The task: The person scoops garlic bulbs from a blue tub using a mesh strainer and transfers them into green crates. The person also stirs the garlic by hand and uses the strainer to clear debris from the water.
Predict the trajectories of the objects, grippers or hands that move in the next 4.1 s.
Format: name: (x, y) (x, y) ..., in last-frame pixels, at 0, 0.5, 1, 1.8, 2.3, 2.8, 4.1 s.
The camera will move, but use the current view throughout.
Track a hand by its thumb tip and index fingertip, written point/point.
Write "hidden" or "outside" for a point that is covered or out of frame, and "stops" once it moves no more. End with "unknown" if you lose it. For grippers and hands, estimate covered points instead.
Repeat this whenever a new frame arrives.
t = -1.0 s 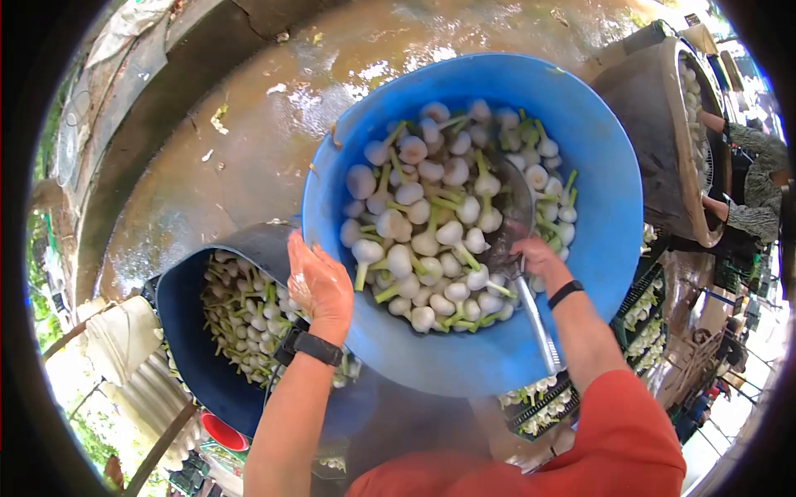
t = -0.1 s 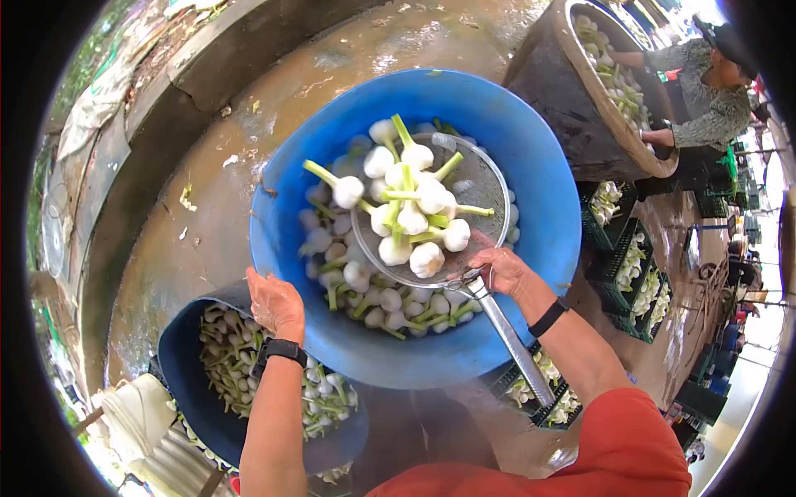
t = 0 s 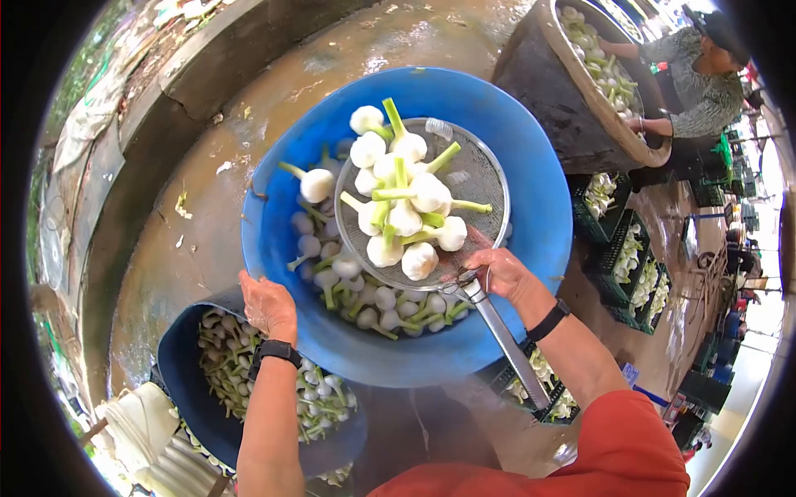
metal mesh strainer with long handle: (435, 211) (574, 337) (530, 357) (594, 344) (474, 183) (413, 216) (435, 268)
bunch of white garlic bulbs with green stems: (404, 199) (551, 326) (513, 345) (522, 333) hidden hidden hidden
left hand: (263, 281)/(246, 273) (257, 275)/(235, 262) (242, 266)/(237, 256) (236, 263)/(232, 259) (262, 279)/(245, 269) (269, 281)/(254, 272) (314, 260)/(312, 263)
right hand: (469, 261)/(459, 235) (585, 402)/(577, 358) (527, 382)/(533, 370) (588, 394)/(600, 368) (524, 242)/(521, 195) (429, 241)/(422, 230) (414, 241)/(414, 235)

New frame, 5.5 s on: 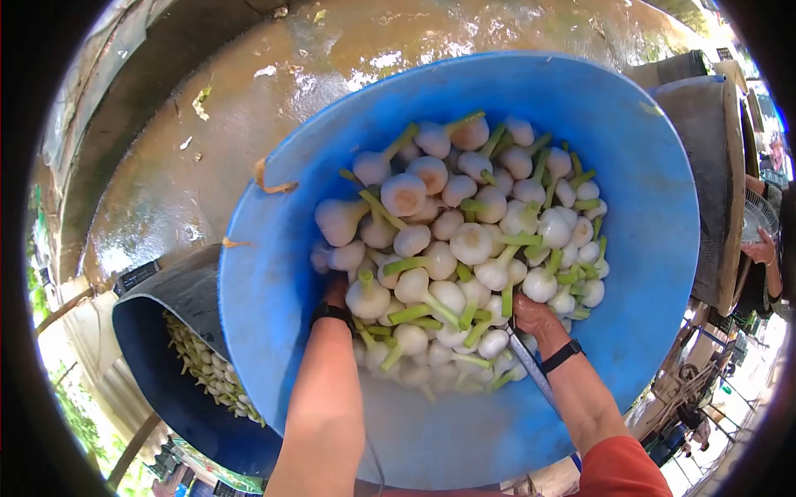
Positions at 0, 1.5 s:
metal mesh strainer with long handle: (512, 333) (567, 346)
bunch of white garlic bulbs with green stems: (442, 283) (537, 339)
left hand: (349, 242)/(353, 240) (436, 355)/(423, 320)
right hand: (496, 298)/(490, 286) (572, 413)/(576, 365)

